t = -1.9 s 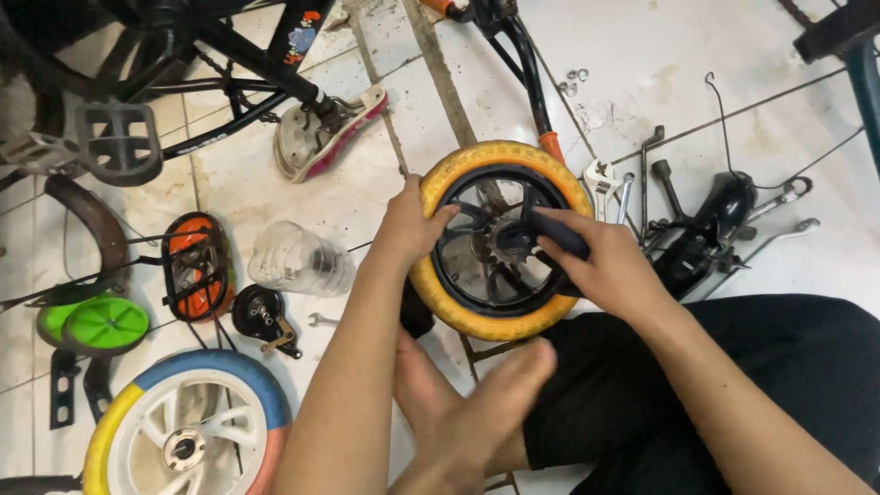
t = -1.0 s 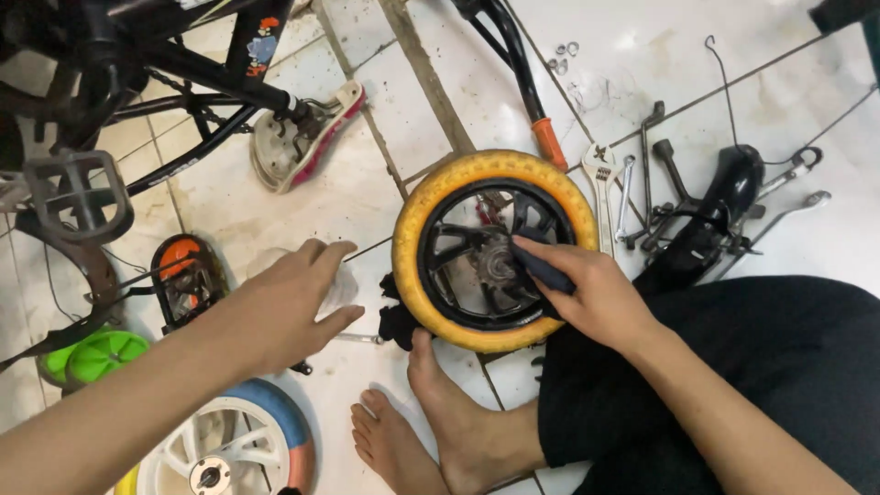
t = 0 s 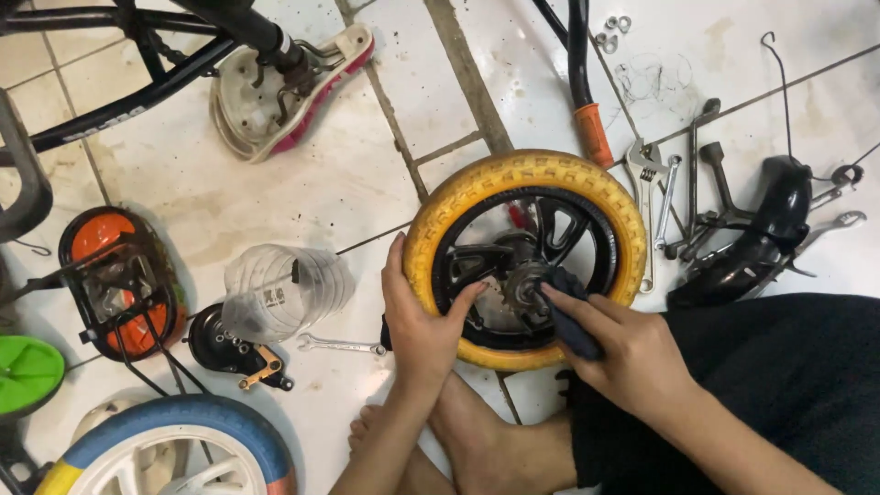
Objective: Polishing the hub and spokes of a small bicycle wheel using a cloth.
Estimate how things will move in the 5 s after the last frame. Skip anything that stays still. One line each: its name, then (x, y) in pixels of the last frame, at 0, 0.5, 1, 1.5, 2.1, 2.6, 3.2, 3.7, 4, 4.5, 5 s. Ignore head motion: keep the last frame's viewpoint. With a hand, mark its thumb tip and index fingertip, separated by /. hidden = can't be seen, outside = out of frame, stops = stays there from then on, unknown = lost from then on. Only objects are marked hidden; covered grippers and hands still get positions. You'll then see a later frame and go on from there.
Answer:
small wheel with yellow tire and black spokes: (524, 260) (511, 259) (512, 254) (508, 247) (498, 252) (499, 250) (502, 248) (499, 252) stops
dark navy polishing cloth: (571, 319) (546, 336) (516, 335) (491, 326) (581, 318) (550, 312) (550, 304) (545, 302) (538, 302) (539, 307) (530, 303)
left hand: (482, 285)/(400, 238) (470, 283)/(392, 241) (470, 286)/(391, 247) (464, 292)/(390, 250) (456, 290)/(382, 254) (455, 287)/(378, 248) (374, 307)/(412, 378) (397, 313)/(419, 381) (402, 316)/(378, 384) (418, 322)/(381, 391) (408, 317)/(381, 390)
right hand: (569, 346)/(549, 285) (538, 362)/(546, 315) (494, 351)/(511, 297) (489, 310)/(477, 320) (578, 341)/(559, 286) (545, 335)/(528, 284) (545, 329)/(531, 281) (543, 325)/(523, 272) (543, 328)/(517, 274) (540, 337)/(524, 289) (528, 325)/(509, 277)

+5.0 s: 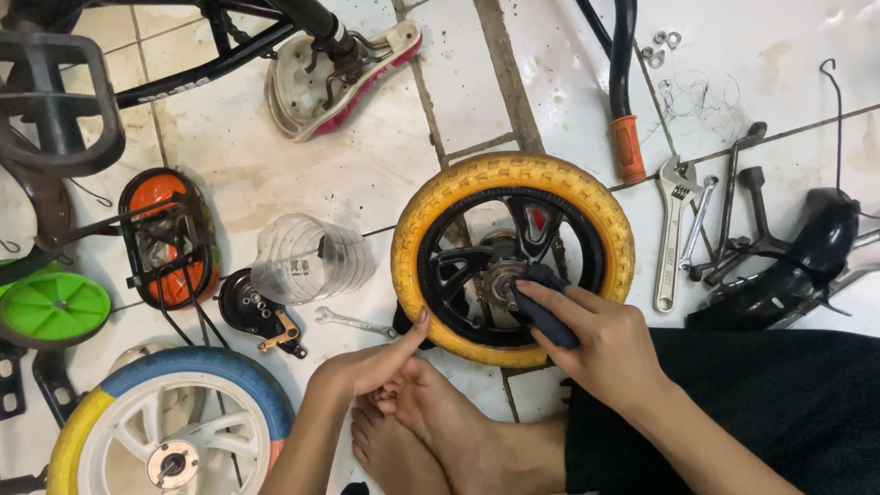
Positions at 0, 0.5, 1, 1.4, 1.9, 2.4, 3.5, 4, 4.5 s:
small wheel with yellow tire and black spokes: (513, 258) (510, 257) (511, 256) (511, 248) (519, 251) stops
dark navy polishing cloth: (545, 309) (542, 304) (545, 306) (638, 260) (581, 303) (568, 302) (569, 313) (571, 321) (556, 323)
left hand: (423, 316)/(391, 386) (410, 314)/(394, 389) (441, 299)/(415, 290) (439, 270)/(426, 245) (488, 342)/(500, 298) (478, 330)/(479, 285) (474, 332)/(477, 306) (478, 331)/(480, 298) (472, 332)/(476, 299)
right hand: (541, 331)/(525, 282) (542, 326)/(526, 277) (546, 335)/(528, 280) (630, 273)/(601, 233) (570, 323)/(566, 268) (566, 328)/(563, 271) (561, 328)/(544, 286) (563, 338)/(554, 283) (547, 337)/(537, 288)

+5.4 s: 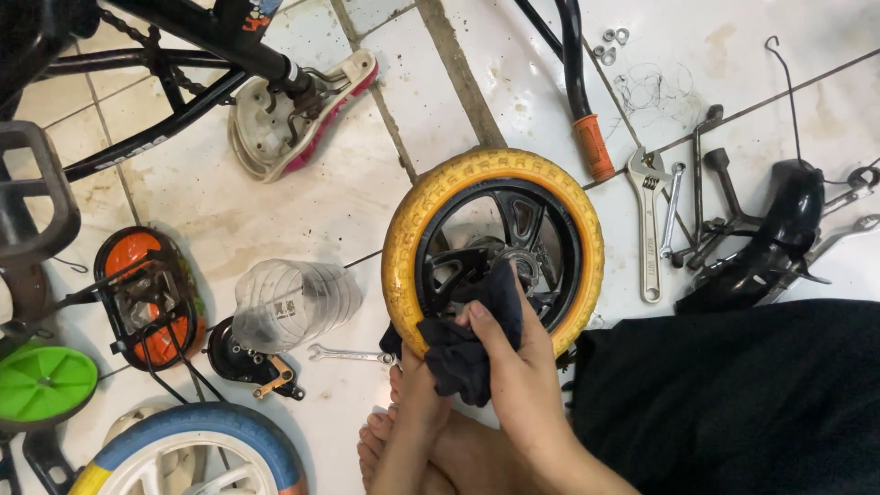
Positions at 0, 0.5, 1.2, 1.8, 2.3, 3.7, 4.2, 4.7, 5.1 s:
small wheel with yellow tire and black spokes: (494, 261) (488, 264) (488, 268) (489, 267) (489, 268) (483, 273) stops
dark navy polishing cloth: (477, 330) (604, 329) (549, 286) (556, 293) (562, 313) (516, 337) (498, 325) (526, 325) (542, 310)
left hand: (443, 343)/(435, 324) (454, 355)/(448, 312) (449, 361)/(446, 316) (447, 359)/(449, 330) (448, 360)/(446, 321) (448, 363)/(451, 341) stops
right hand: (483, 312)/(498, 264) (591, 354)/(594, 302) (542, 311)/(516, 274) (545, 317)/(528, 288) (560, 336)/(533, 298) (506, 365)/(499, 309) (484, 348)/(489, 294) (542, 361)/(511, 301) (555, 338)/(526, 291)

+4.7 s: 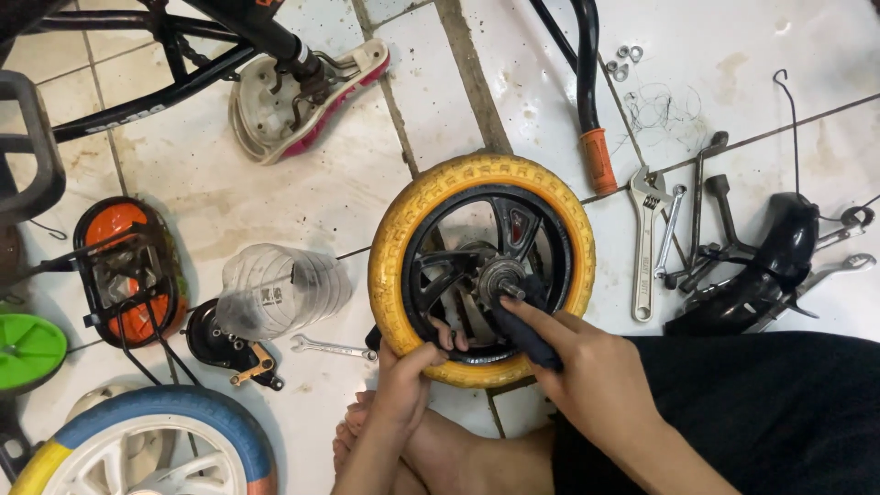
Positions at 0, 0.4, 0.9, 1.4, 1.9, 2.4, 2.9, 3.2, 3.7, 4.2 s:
dark navy polishing cloth: (524, 326) (541, 312) (545, 271) (524, 261) (541, 287) (537, 327) (506, 342) (502, 340) (581, 306) (542, 286)
right hand: (537, 363)/(511, 301) (552, 341)/(527, 292) (569, 298)/(528, 271) (545, 286)/(509, 274) (559, 327)/(531, 281) (537, 351)/(518, 305) (489, 359)/(493, 305) (487, 355)/(492, 300) (567, 323)/(559, 275) (549, 313)/(515, 286)

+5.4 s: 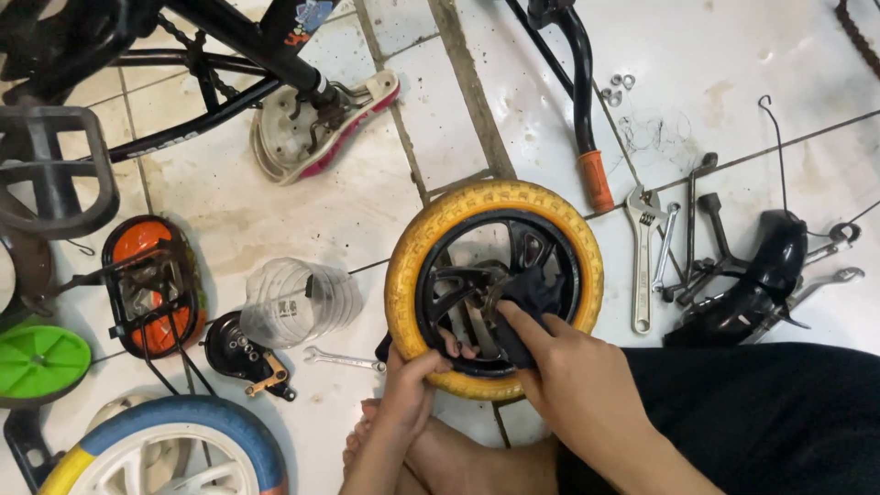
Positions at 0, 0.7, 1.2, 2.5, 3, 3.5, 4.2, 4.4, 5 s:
dark navy polishing cloth: (524, 305) (537, 335) (502, 352) (561, 326) (545, 335) (544, 328) (526, 296) (533, 300) (530, 338)
right hand: (529, 376)/(513, 301) (544, 372)/(531, 312) (517, 399)/(495, 331) (578, 364)/(545, 293) (547, 360)/(519, 304) (561, 355)/(522, 301) (566, 336)/(510, 299) (562, 330)/(524, 297) (540, 377)/(528, 324)

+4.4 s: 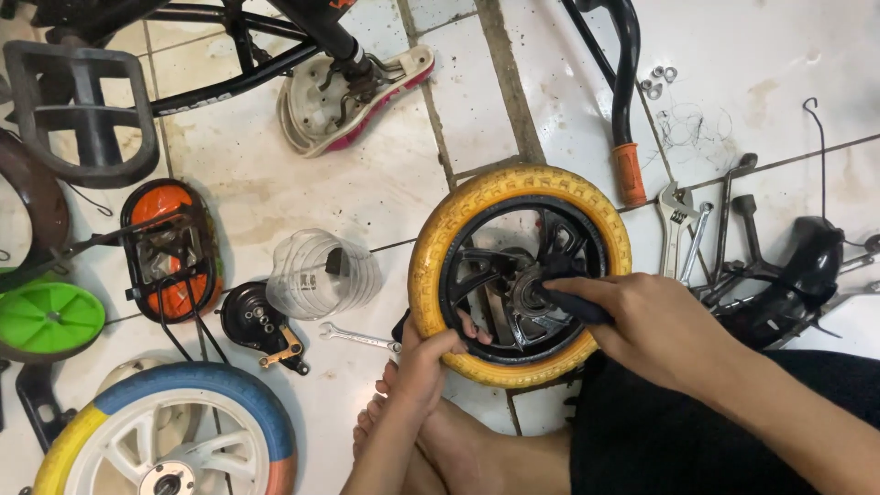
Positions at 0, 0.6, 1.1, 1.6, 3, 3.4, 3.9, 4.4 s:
dark navy polishing cloth: (568, 292) (561, 330) (529, 346) (553, 347) (537, 342) (573, 318) (604, 307) (579, 310)
right hand: (598, 324)/(559, 288) (569, 371)/(559, 316) (529, 377)/(524, 307) (566, 384)/(544, 313) (545, 385)/(530, 307) (601, 362)/(555, 302) (617, 342)/(573, 289) (600, 341)/(553, 298)

